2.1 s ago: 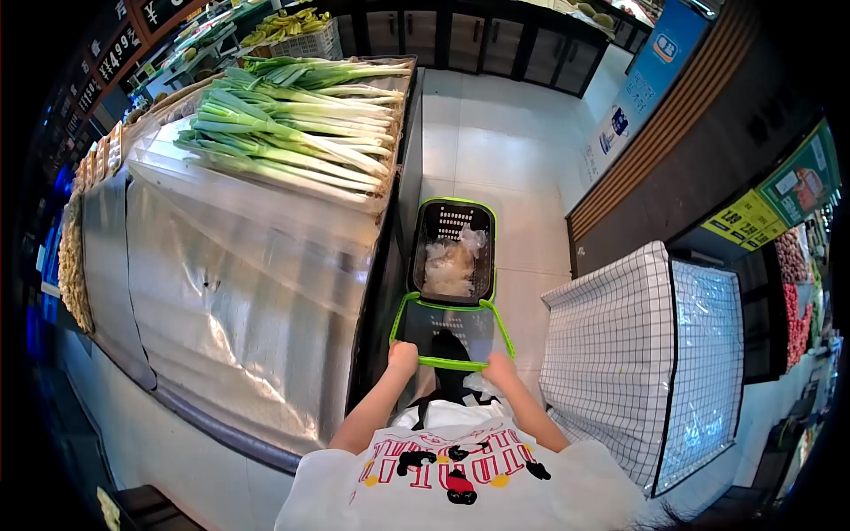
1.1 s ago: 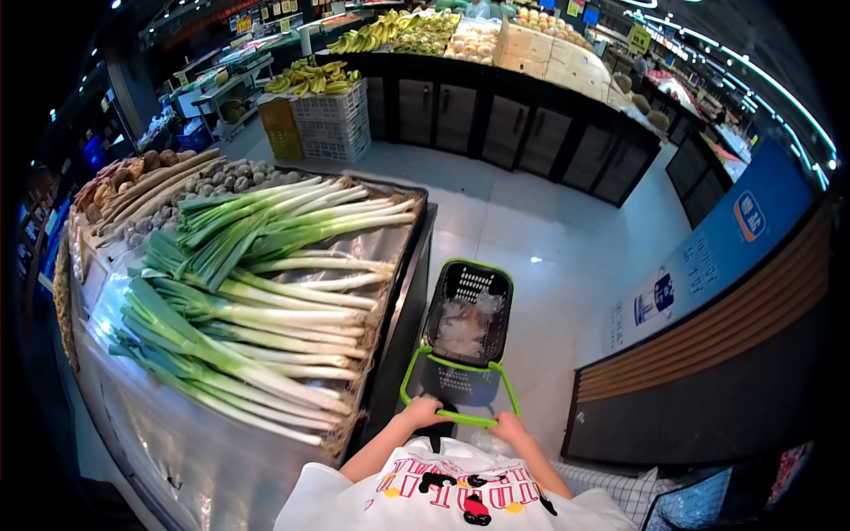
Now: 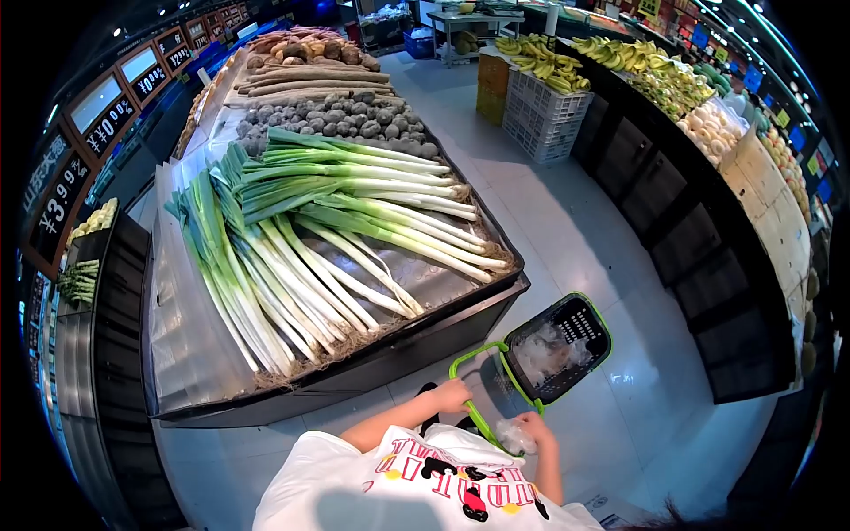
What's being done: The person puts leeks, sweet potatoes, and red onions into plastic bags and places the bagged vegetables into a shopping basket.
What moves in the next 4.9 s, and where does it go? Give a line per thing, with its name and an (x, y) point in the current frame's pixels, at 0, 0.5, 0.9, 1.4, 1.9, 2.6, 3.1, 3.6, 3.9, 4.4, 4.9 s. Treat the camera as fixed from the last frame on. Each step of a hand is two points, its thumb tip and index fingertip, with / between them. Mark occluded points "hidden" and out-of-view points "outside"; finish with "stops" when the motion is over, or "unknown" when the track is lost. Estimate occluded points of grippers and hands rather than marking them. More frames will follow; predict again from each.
black shopping basket with green handle: (555, 349) (536, 313) (536, 313) (536, 313) (536, 313) (595, 308) (597, 305) (561, 324) (542, 335) (540, 337) (514, 355)
clear plastic bag: (514, 435) (454, 287) (412, 280) (417, 278) (411, 276) (425, 301) (441, 312) (433, 312) (423, 318) (417, 315) (404, 284)
left hand: (468, 412)/(467, 400) (443, 348)/(444, 316) (392, 293)/(394, 287) (362, 271)/(369, 263) (344, 275)/(347, 275) (359, 302)/(361, 304) (385, 294)/(385, 295) (375, 311)/(378, 309) (364, 319)/(369, 312) (361, 310)/(366, 301) (393, 259)/(387, 258)
right hand: (513, 423)/(514, 425) (466, 268)/(460, 267) (438, 247)/(426, 252) (470, 245)/(456, 251) (489, 241)/(483, 241) (486, 390)/(495, 400) (497, 392)/(502, 394) (492, 405)/(499, 404) (486, 404)/(495, 408) (481, 400)/(492, 397) (426, 284)/(422, 269)

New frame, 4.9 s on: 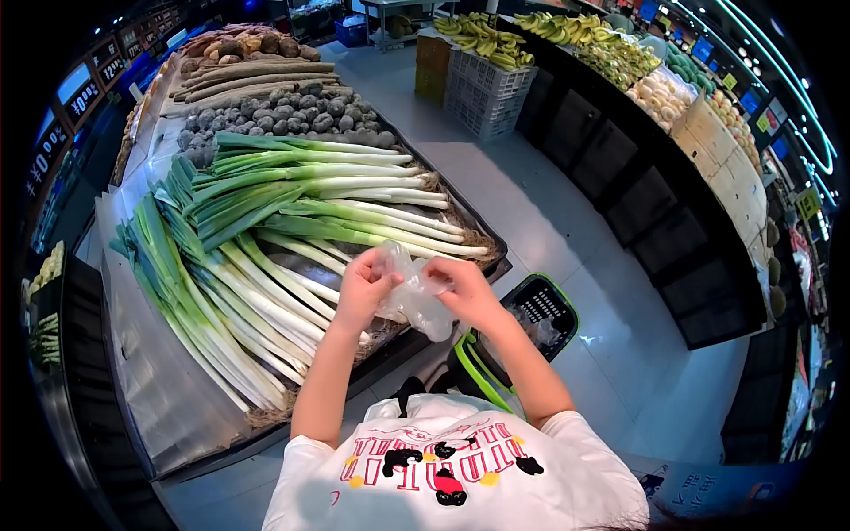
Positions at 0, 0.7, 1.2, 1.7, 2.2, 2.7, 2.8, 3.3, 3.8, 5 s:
clear plastic bag: (414, 295) (476, 228) (630, 81) (411, 290) (298, 404) (294, 414) (291, 426) (274, 447) (274, 447) (237, 413)
slender leek: hidden hidden hidden hidden hidden hidden hidden (215, 305) (219, 299) (272, 142)
left hand: (401, 270)/(391, 269) (439, 192)/(439, 192) (529, 155)/(525, 126) (366, 290)/(365, 289) (246, 412)/(252, 400) (249, 425)/(255, 425) (244, 439)/(253, 446) (234, 460)/(245, 467) (235, 461)/(246, 467) (181, 405)/(197, 417)
right hand: (437, 290)/(430, 274) (493, 214)/(508, 203) (697, 189)/(698, 177) (469, 277)/(471, 257) (318, 309)/(307, 288) (236, 326)/(236, 317) (215, 349)/(217, 329) (219, 344)/(214, 317) (214, 331)/(217, 312) (230, 126)/(208, 130)

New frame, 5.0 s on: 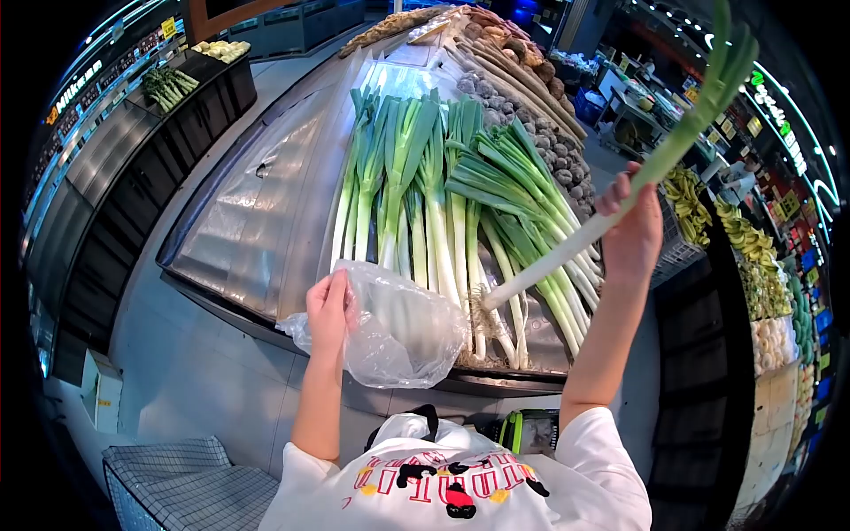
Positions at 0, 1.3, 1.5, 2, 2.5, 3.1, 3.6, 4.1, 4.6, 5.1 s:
clear plastic bag: (396, 328) (489, 317) (486, 311) (435, 282) (447, 305) (444, 283) (449, 277) (423, 273) stops
slender leek: (624, 202) (583, 299) (585, 292) (537, 251) (504, 228) (488, 214) (442, 202) stops
leek with broad fanned leaves: hidden hidden hidden hidden hidden hidden (553, 222) (545, 218) (555, 226) (609, 256)
left hand: (341, 272)/(347, 294) (454, 268)/(457, 285) (444, 267)/(446, 287) (373, 254)/(381, 266) (390, 264)/(400, 274) (413, 233)/(422, 251) (392, 246)/(404, 262) (373, 253)/(389, 269) stops
right hand: (654, 190)/(632, 168) (528, 329)/(528, 310) (537, 326)/(538, 289) (518, 274)/(516, 261) (509, 241)/(495, 238) (494, 230)/(490, 222) (559, 234)/(565, 221) (548, 228)/(553, 217) (554, 235)/(566, 223) (606, 268)/(605, 255)

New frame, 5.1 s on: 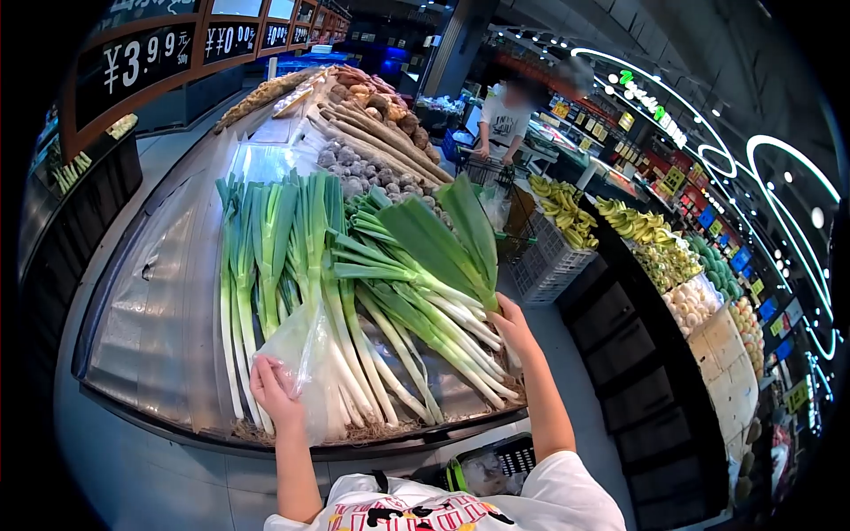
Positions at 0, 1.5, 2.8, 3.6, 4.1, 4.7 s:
clear plastic bag: (303, 369) (303, 387) (297, 365) (296, 367) (293, 368) (290, 376)
leek with broad fanned leaves: (489, 300) (406, 222) (314, 293) stops
leek with long white stalk: hidden hidden (420, 256) (439, 260) (506, 200) (377, 210)
left hand: (257, 357)/(275, 369) (270, 350)/(289, 361) (265, 351)/(270, 358) (257, 364)/(265, 373) (260, 361)/(266, 363) (253, 341)/(265, 348)
right hand: (488, 313)/(484, 300) (404, 216)/(401, 210) (374, 293)/(378, 292) (441, 272)/(444, 261) (480, 225)/(484, 217) (360, 218)/(359, 213)

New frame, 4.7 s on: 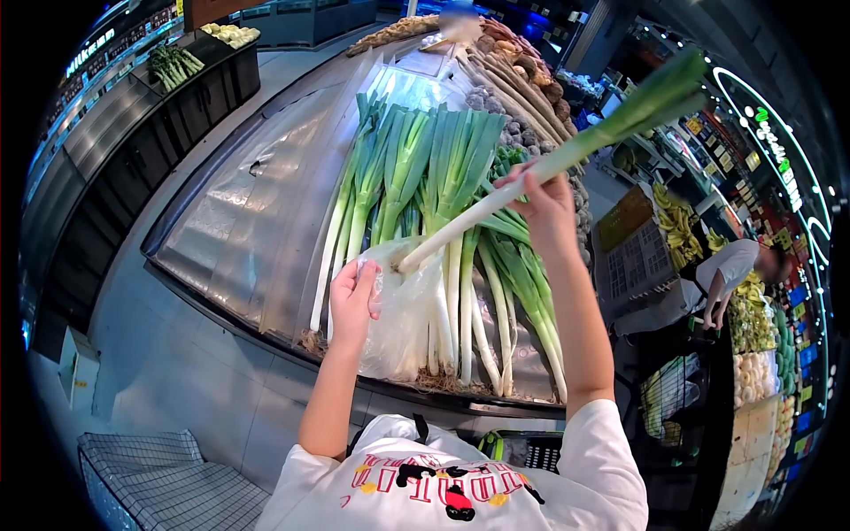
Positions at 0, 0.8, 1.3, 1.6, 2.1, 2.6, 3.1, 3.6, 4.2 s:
black shopping basket with green handle: (523, 451) (523, 451) (523, 451) (523, 451) (523, 451) (523, 451) (523, 451) (523, 451) (584, 472)
clear plastic bag: (398, 308) (389, 306) (407, 301) (408, 305) (406, 315) (407, 315) (474, 335) (567, 472) (552, 520)
slender leek: (430, 228) (430, 228) (430, 228) (430, 228) (435, 229) (431, 231) (529, 292) (630, 474) outside
leek with broad fanned leaves: (440, 223) (440, 223) (440, 223) (440, 223) (444, 232) (440, 233) (537, 298) (627, 481) outside
leek with long white stalk: (545, 169) (407, 229) (407, 229) (407, 229) (421, 221) (419, 227) (522, 285) (633, 467) outside
left hand: (371, 262)/(380, 272) (350, 242)/(359, 261) (381, 258)/(360, 241) (407, 263)/(383, 249) (415, 280)/(407, 246) (411, 270)/(416, 263) (492, 342)/(499, 311) (507, 447)/(524, 439) (500, 488)/(503, 482)
right hand: (529, 172)/(528, 166) (419, 282)/(438, 280) (473, 265)/(492, 248) (434, 267)/(442, 263) (432, 266)/(428, 260) (420, 287)/(430, 259) (483, 325)/(499, 292) (614, 472)/(628, 462) (581, 530)/(591, 530)

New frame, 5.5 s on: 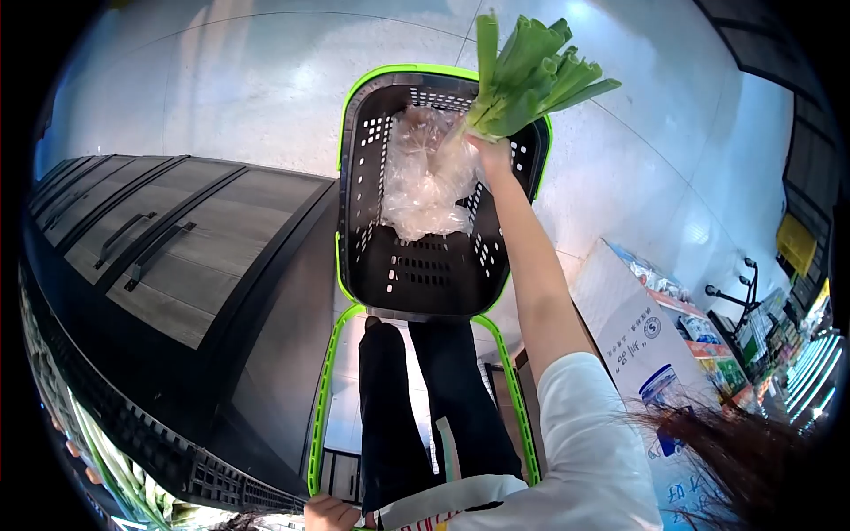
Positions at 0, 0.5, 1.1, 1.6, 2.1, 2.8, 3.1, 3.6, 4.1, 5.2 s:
black shopping basket with green handle: (438, 196) (437, 192) (432, 211) (429, 241) (429, 241) (420, 260) (433, 249) (480, 207) (477, 131) (414, 67)
slender leek: (491, 114) (481, 129) stops
leek with long white stalk: (482, 109) (471, 124) stops
crumpled clear plastic bag: (425, 212) (424, 215) (448, 258) (399, 457) (347, 484) (312, 530) (297, 452) (420, 443) (528, 407) (646, 270)
left hand: (364, 525)/(354, 520) (354, 523)/(351, 517) (365, 520)/(346, 525) outside/(349, 524) outside outside outside (508, 497)/(495, 491) (655, 443)/(637, 442) (749, 266)/(742, 255)
right hand: (466, 138)/(478, 128) (430, 242)/(427, 230) (484, 297)/(481, 283) outside outside outside/(457, 530) (476, 522)/(485, 503) (605, 483)/(613, 468) (753, 371)/(754, 361) (776, 163)/(769, 154)

